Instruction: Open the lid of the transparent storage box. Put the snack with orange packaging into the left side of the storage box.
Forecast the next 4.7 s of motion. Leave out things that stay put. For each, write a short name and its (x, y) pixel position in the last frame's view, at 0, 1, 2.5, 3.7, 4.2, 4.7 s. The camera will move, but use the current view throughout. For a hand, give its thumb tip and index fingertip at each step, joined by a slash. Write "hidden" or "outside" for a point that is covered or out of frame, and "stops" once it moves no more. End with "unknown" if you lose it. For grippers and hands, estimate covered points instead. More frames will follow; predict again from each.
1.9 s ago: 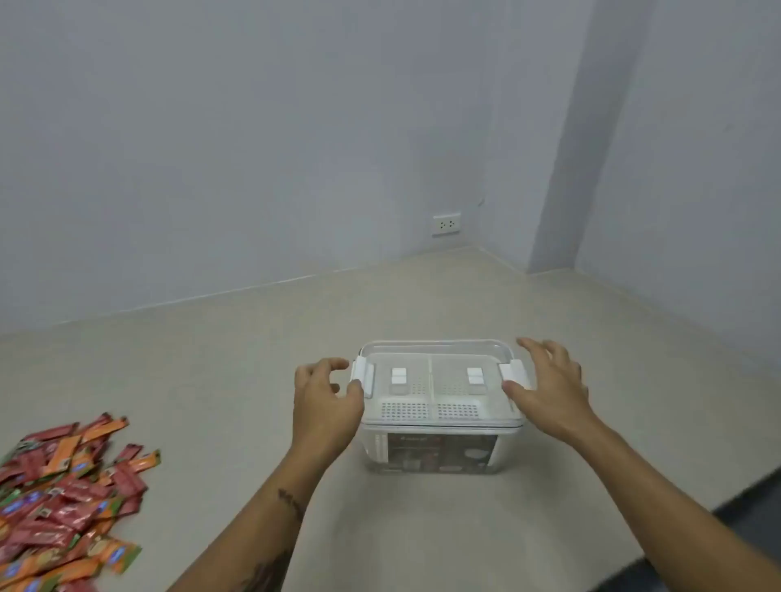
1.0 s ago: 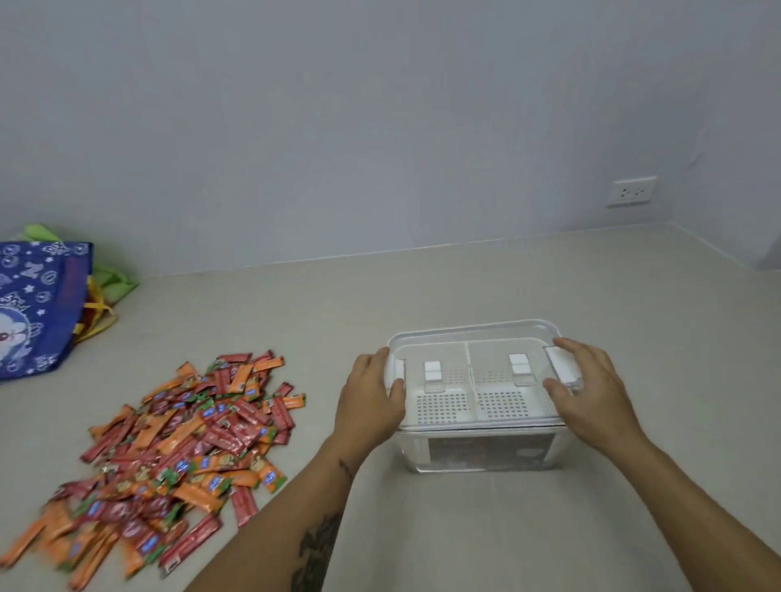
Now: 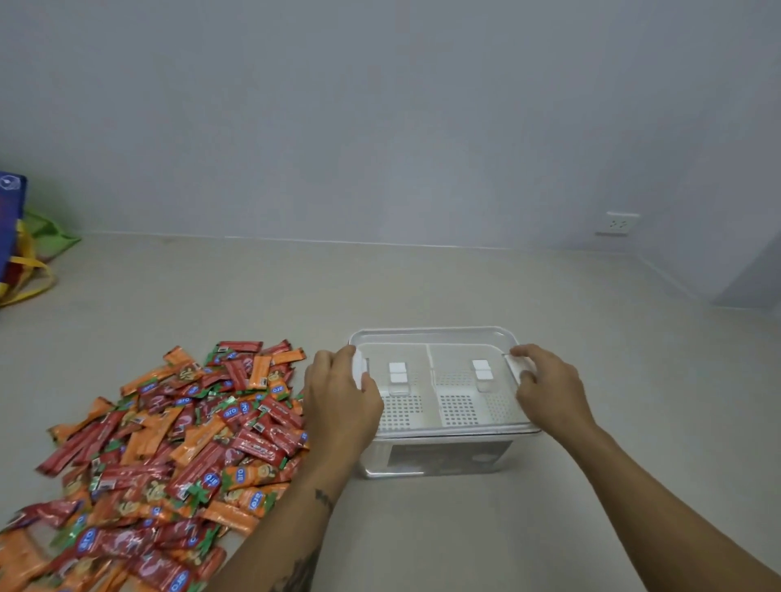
transparent lid with white latches: (439, 380) (598, 407) (608, 423) stops
left hand: (363, 376)/(352, 349) (585, 385)/(575, 356) (589, 406)/(606, 395) (199, 453)/(207, 417) (222, 434)/(212, 412) (224, 465)/(216, 428)
right hand: (529, 374)/(513, 352) (740, 428)/(719, 404) (642, 395)/(626, 368) (273, 461)/(266, 424) (271, 451)/(271, 444) (289, 484)/(298, 468)

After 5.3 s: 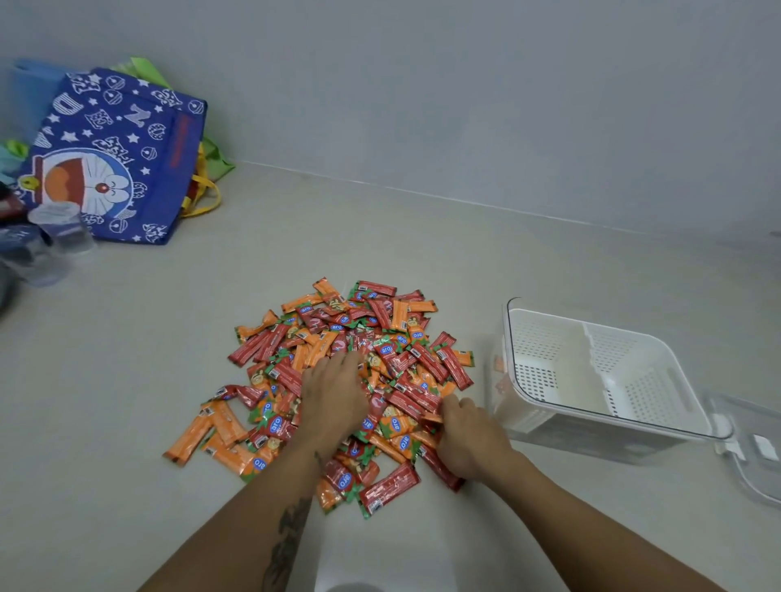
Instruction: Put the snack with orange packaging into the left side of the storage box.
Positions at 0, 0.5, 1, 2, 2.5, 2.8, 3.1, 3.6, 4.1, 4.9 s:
bunch of orange snack packets: (445, 400) (445, 408) (413, 409) (419, 423) (422, 416) (434, 402) (434, 405) (387, 422) (393, 401) (548, 359)
bunch of orange snack packets: hidden hidden (361, 388) (387, 420) (385, 389) (388, 390) (382, 393) (346, 369) (346, 380) (477, 344)
left hand: (355, 375)/(360, 351) (360, 385)/(357, 358) (352, 401)/(357, 381) (390, 436)/(392, 407) (382, 387)/(386, 371) (398, 405)/(383, 377) (378, 398)/(373, 388) (345, 375)/(341, 363) (343, 389)/(342, 368) (485, 353)/(489, 343)
right hand: (431, 427)/(443, 407) (435, 436)/(447, 410) (417, 431)/(406, 391) (422, 437)/(425, 421) (425, 425)/(429, 420) (441, 412)/(438, 409) (438, 419)/(437, 419) (380, 457)/(388, 407) (395, 415)/(399, 416) (543, 378)/(553, 387)

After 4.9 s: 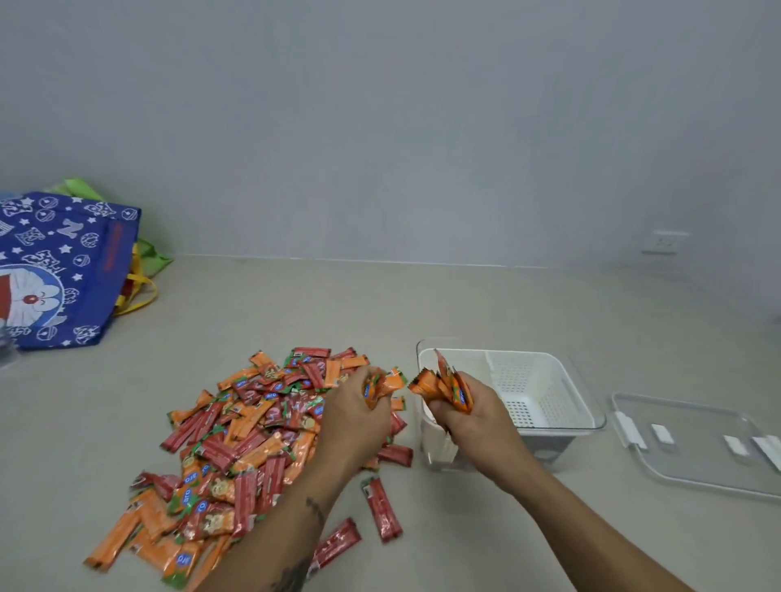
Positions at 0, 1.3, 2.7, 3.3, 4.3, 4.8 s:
bunch of orange snack packets: (443, 386) (452, 403) (446, 411) stops
bunch of orange snack packets: (383, 385) (423, 384) (442, 402) stops
bunch of orange snack packets: hidden hidden hidden (221, 553) (187, 566) (172, 564)
left hand: (387, 391)/(389, 381) (428, 391)/(429, 384) (193, 474)/(212, 468) (164, 546)/(165, 494) (139, 554)/(154, 518) (124, 569)/(127, 554)
right hand: (431, 402)/(441, 408) (468, 436)/(451, 423) (326, 446)/(315, 419) (268, 516)/(258, 473) (212, 571)/(196, 528) (199, 560)/(174, 517)

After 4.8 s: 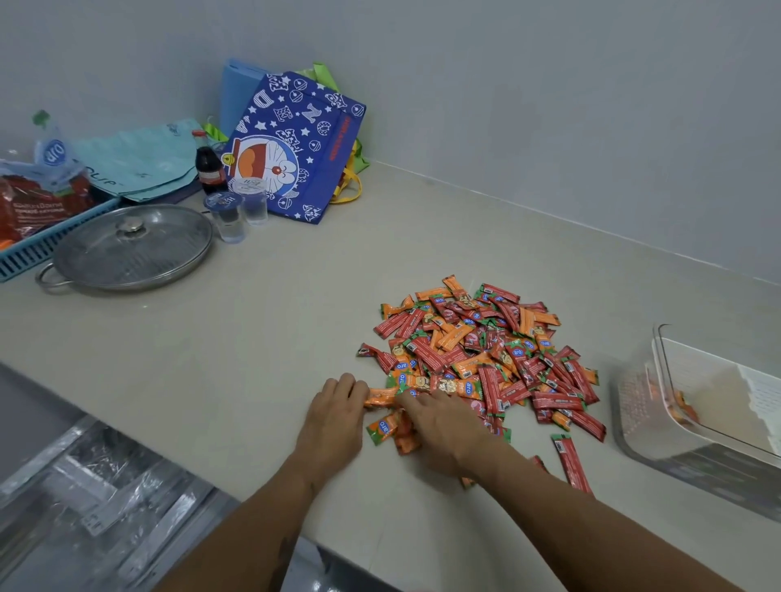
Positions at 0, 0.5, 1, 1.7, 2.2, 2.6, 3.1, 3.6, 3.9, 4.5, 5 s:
bunch of orange snack packets: (395, 430) (400, 432) (417, 437) (407, 442) (461, 401) (447, 394) (493, 369) (727, 367) (684, 375) (686, 402) (686, 402)
bunch of orange snack packets: (377, 397) (369, 400) (378, 394) (362, 394) (426, 400) (402, 406) (439, 370) (575, 338) (653, 347) (713, 339) (685, 388)
left hand: (354, 415)/(361, 406) (346, 402)/(356, 383) (358, 417)/(359, 400) (329, 416)/(342, 408) (412, 405)/(418, 393) (387, 407)/(396, 397) (416, 370)/(428, 357) (568, 346)/(585, 325) (660, 350)/(682, 357) (729, 340)/(743, 349) (713, 357)/(716, 352)
right hand: (418, 437)/(399, 393) (415, 432)/(410, 415) (453, 423)/(448, 425) (423, 454)/(425, 424) (473, 419)/(475, 411) (459, 413)/(457, 386) (495, 379)/(485, 369) (738, 385)/(734, 380) (719, 396)/(712, 386) (721, 478)/(725, 458) (713, 463)/(709, 451)

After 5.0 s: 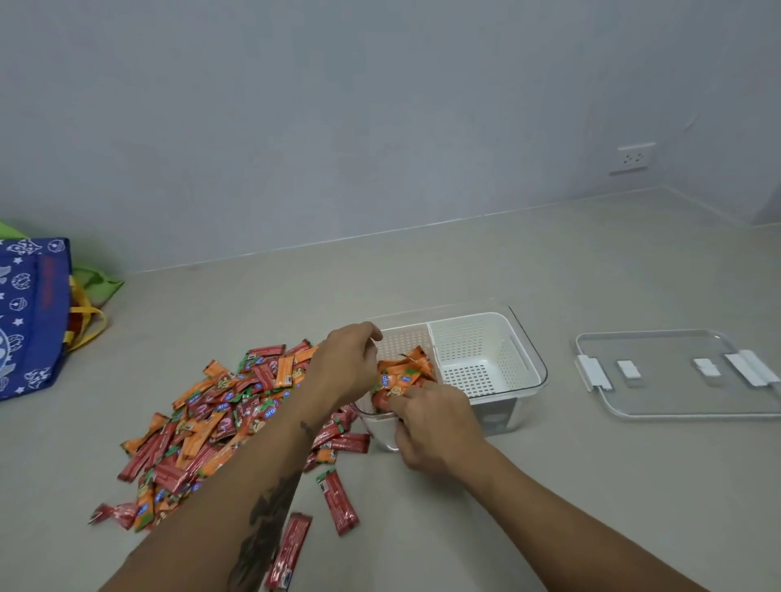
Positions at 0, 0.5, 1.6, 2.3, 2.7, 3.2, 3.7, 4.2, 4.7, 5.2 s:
bunch of orange snack packets: hidden hidden (260, 460) (262, 468) (264, 468) (270, 498) (295, 485) (313, 481) (305, 495) (283, 462)
bunch of orange snack packets: hidden hidden hidden (181, 512) (185, 505) (156, 506) (200, 526) (204, 579) outside (164, 512)
left hand: (369, 344)/(379, 334) (225, 441)/(240, 436) (164, 521)/(169, 518) (170, 526)/(177, 494) (165, 517)/(175, 490) (137, 517)/(150, 499) (185, 536)/(190, 514) outside/(210, 553) outside/(208, 591) (161, 525)/(162, 519)
right hand: (405, 437)/(405, 424) (284, 418)/(283, 393) (209, 467)/(220, 447) (215, 488)/(217, 475) (217, 489)/(224, 476) (214, 538)/(218, 508) (239, 519)/(230, 519) (260, 514)/(271, 485) (259, 520)/(275, 515) (244, 493)/(236, 501)

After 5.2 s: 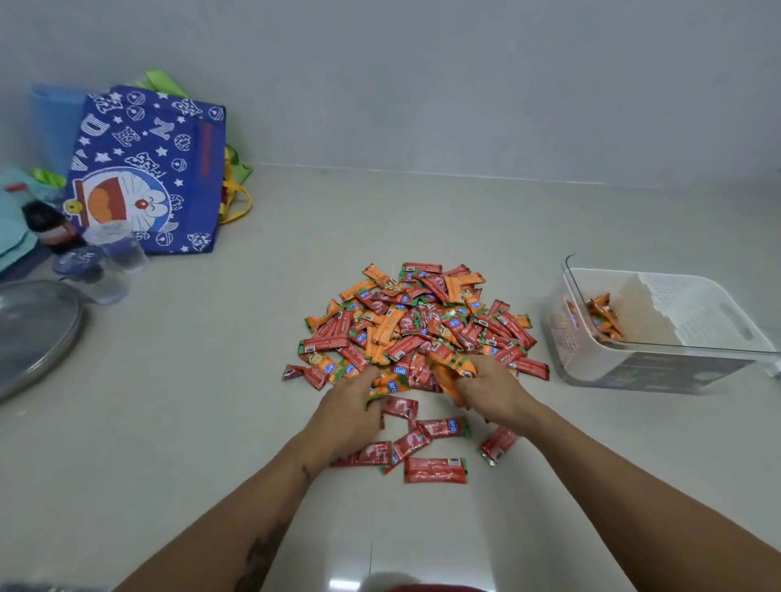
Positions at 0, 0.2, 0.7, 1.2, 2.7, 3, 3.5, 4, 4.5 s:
bunch of orange snack packets: (451, 371) (441, 370) (447, 348) (453, 352) (603, 321) stops
bunch of orange snack packets: (384, 385) (366, 361) (387, 326) (379, 328) (554, 295) (594, 276) (596, 303) stops
left hand: (384, 395)/(388, 390) (354, 371)/(360, 353) (386, 314)/(363, 323) (371, 330)/(369, 315) (605, 294)/(587, 302) (640, 281)/(624, 291) (615, 282)/(615, 273) (476, 329)/(490, 327) (366, 346)/(377, 343)
right hand: (461, 386)/(453, 390) (443, 382)/(442, 390) (451, 354)/(449, 354) (453, 356)/(452, 357) (641, 357)/(626, 331) (637, 362)/(626, 339) (637, 361)/(626, 337) (618, 317)/(612, 303) (453, 359)/(433, 340)

